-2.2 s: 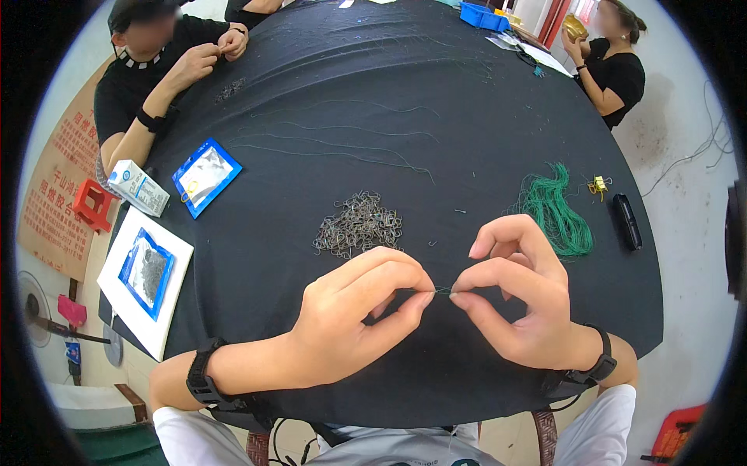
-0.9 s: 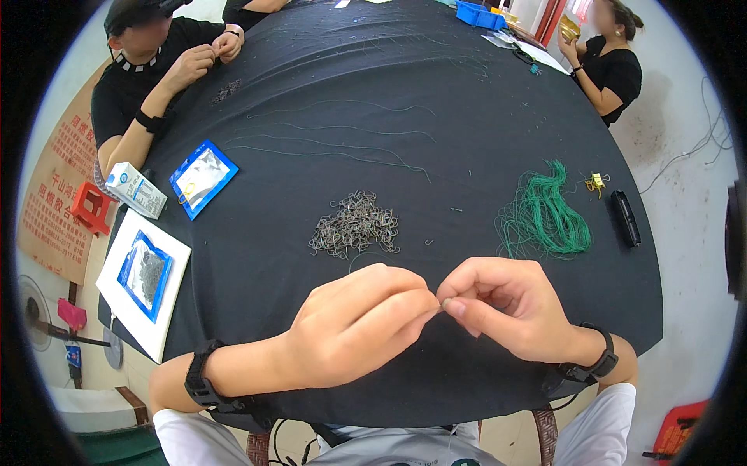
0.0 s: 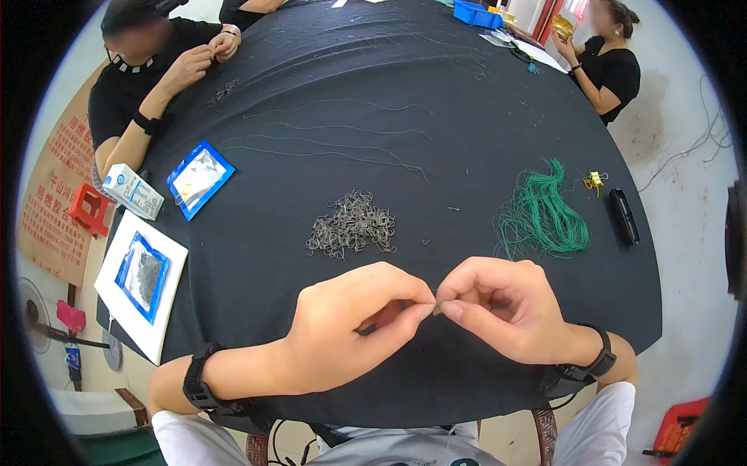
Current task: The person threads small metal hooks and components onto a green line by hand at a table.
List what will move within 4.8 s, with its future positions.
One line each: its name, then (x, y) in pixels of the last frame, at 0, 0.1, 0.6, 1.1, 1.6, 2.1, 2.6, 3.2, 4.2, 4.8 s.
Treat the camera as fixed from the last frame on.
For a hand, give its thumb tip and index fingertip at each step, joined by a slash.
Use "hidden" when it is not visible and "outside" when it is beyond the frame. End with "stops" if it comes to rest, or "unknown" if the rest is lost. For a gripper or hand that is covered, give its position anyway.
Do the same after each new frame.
thin green line with small hook: (437, 306) (435, 303) (433, 301) (437, 307) (437, 306) (436, 306) (432, 296) (432, 298) (434, 297) (432, 277)
left hand: (414, 310)/(421, 297) (414, 311)/(419, 298) (417, 304)/(419, 295) (416, 307)/(426, 298) (417, 313)/(427, 302) (418, 314)/(427, 298) (408, 305)/(414, 295) (410, 307)/(416, 297) (415, 303)/(417, 292) (404, 291)/(410, 280)
right hand: (448, 309)/(444, 307) (449, 307)/(445, 302) (447, 305)/(445, 300) (447, 306)/(439, 316) (448, 306)/(441, 319) (448, 301)/(444, 314) (454, 292)/(443, 301) (449, 294)/(443, 296) (452, 294)/(447, 287) (459, 266)/(456, 266)

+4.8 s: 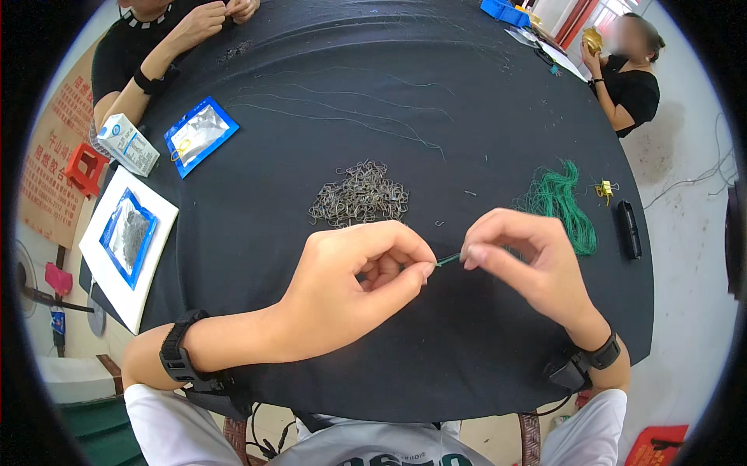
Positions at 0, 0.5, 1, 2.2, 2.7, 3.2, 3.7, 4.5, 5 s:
thin green line with small hook: (446, 261) (445, 263) (444, 269) (444, 276) (444, 279) (442, 277) (445, 268) (444, 283) (443, 284)
right hand: (476, 253)/(471, 252) (474, 262)/(471, 260) (469, 276)/(469, 270) (472, 277)/(468, 270) (475, 286)/(460, 265) (473, 287)/(458, 269) (472, 269)/(466, 267) (455, 282)/(447, 285) (456, 282)/(449, 288)

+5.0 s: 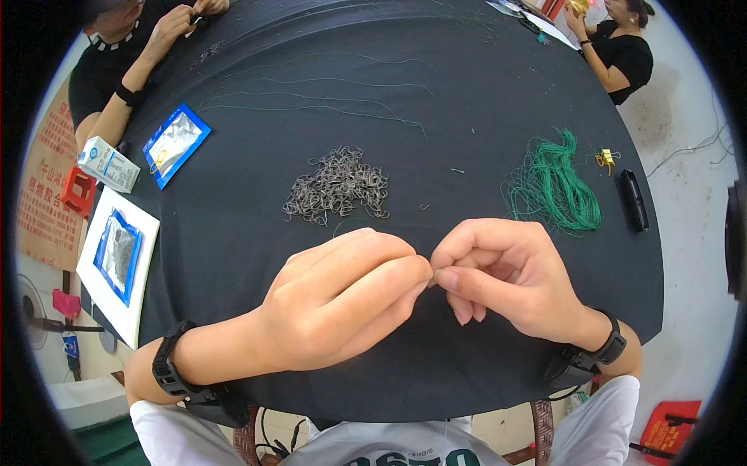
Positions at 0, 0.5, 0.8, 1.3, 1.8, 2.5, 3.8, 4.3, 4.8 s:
thin green line with small hook: (433, 277) (432, 279) (430, 277) (430, 260) (431, 257) (433, 248) stops

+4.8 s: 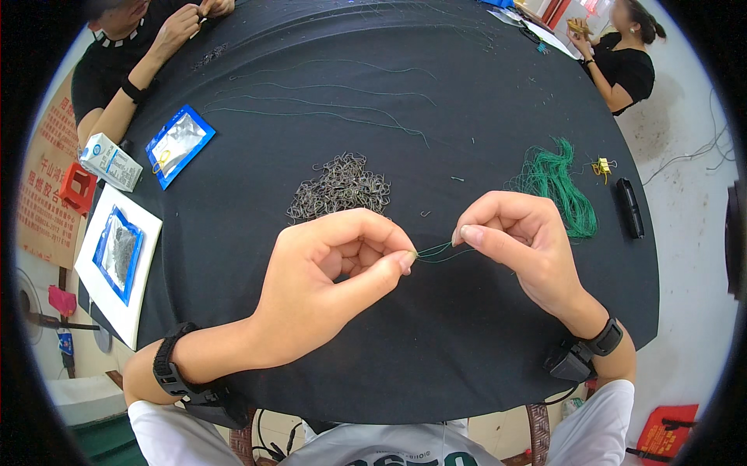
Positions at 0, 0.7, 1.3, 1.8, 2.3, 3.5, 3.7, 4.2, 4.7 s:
thin green line with small hook: (433, 253) (423, 236) (425, 239) (432, 251) (441, 264) (437, 263) (436, 274) (442, 302) (434, 278)
left hand: (398, 265)/(405, 252) (395, 234)/(399, 230) (388, 248)/(395, 235) (398, 255)/(406, 245) (400, 272)/(413, 258) (399, 264)/(411, 255) (404, 271)/(416, 263) (416, 300)/(428, 292) (407, 281)/(415, 267)
right hand: (469, 233)/(457, 232) (450, 252)/(442, 248) (444, 276)/(432, 257) (453, 292)/(434, 265) (482, 309)/(458, 272) (472, 311)/(444, 280) (487, 304)/(462, 272) (446, 283)/(438, 277) (440, 309)/(430, 295)

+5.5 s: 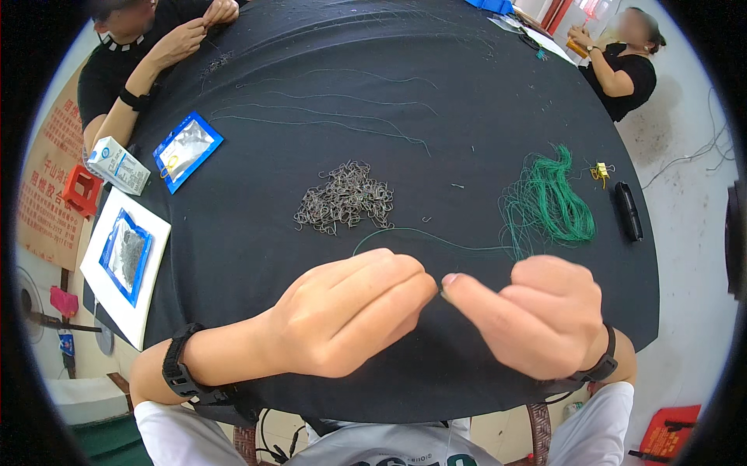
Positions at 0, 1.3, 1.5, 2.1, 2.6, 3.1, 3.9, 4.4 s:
left hand: (410, 286)/(420, 280) (407, 278)/(420, 270) (412, 291)/(425, 281) (415, 303)/(430, 294) (408, 294)/(425, 283) (407, 291)/(424, 276) (410, 298)/(425, 289) (412, 289)/(426, 278)
right hand: (480, 314)/(467, 279) (459, 332)/(447, 304) (475, 336)/(455, 300) (458, 282)/(452, 276) (449, 298)/(437, 297) (454, 319)/(444, 307) (455, 289)/(443, 288) (445, 305)/(436, 297)

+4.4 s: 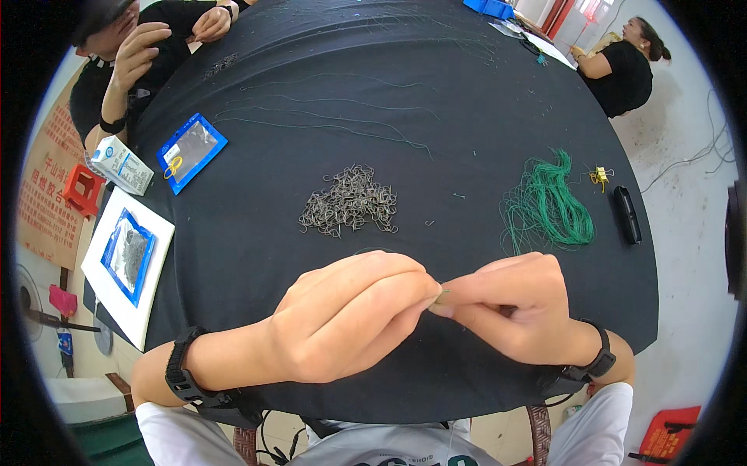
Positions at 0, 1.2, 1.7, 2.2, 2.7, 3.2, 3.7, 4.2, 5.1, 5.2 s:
thin green line with small hook: (442, 292) (436, 285) (449, 295) (456, 267) (470, 228) (482, 256) (475, 248) (477, 252) (473, 262) (470, 254)
left hand: (414, 290)/(428, 279) (408, 280)/(421, 271) (415, 296)/(429, 289) (427, 264)/(444, 256) (440, 226)/(455, 217) (447, 263)/(472, 252) (448, 245)/(466, 235) (442, 245)/(459, 235) (451, 254)/(464, 247) (451, 251)/(460, 242)
right hand: (446, 306)/(438, 298) (446, 307)/(436, 287) (465, 291)/(460, 266) (456, 268)/(443, 268) (486, 274)/(474, 246) (490, 255)/(483, 237) (476, 251)/(459, 252) (499, 273)/(493, 252) (464, 269)/(450, 285) (462, 254)/(445, 268)

